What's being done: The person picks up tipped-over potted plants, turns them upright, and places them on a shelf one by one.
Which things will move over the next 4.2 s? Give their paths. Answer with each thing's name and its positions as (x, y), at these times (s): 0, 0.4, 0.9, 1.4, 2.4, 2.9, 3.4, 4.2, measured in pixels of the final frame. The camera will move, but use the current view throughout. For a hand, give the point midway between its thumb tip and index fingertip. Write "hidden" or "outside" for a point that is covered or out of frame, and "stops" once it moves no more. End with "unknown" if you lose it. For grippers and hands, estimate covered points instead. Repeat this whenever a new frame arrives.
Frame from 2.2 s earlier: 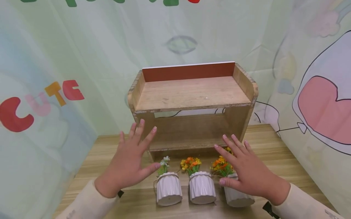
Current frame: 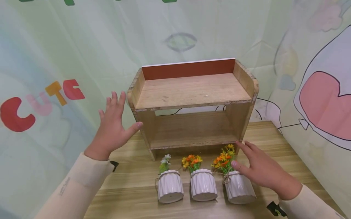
left hand: (128, 108) (126, 103) (128, 98) (130, 94) (129, 91) (131, 89) unknown
right hand: (225, 152) (227, 150) (229, 150) (230, 151) (234, 163) (233, 168) (232, 170) (230, 171)

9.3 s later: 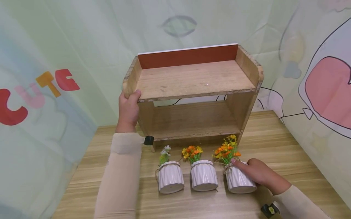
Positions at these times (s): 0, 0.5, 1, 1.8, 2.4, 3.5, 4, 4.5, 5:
white ribbed pot with yellow and orange flowers: (237, 170) (237, 170) (237, 170) (236, 169) (236, 164) (237, 162) stops
right hand: (231, 165) (231, 166) (232, 167) (232, 165) (231, 160) (230, 159) (231, 160) (229, 159) (226, 159)

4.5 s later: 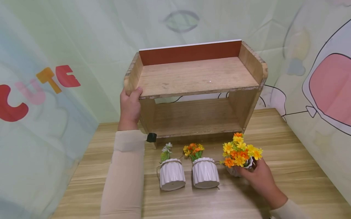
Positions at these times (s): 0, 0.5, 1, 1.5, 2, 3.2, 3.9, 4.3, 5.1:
white ribbed pot with yellow and orange flowers: (240, 160) (240, 160) (240, 159) (240, 158) (240, 159) (241, 157) (245, 151) (249, 144) (253, 136)
right hand: (231, 157) (227, 157) (227, 157) (228, 157) (230, 158) (231, 157) (235, 148) (237, 140) (239, 131)

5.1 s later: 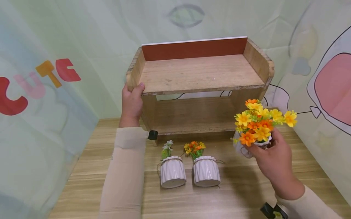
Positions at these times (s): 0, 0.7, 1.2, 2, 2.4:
white ribbed pot with yellow and orange flowers: (256, 136) (256, 132) (258, 128) (260, 115) (260, 110)
right hand: (243, 130) (242, 127) (242, 120) (244, 110) (244, 104)

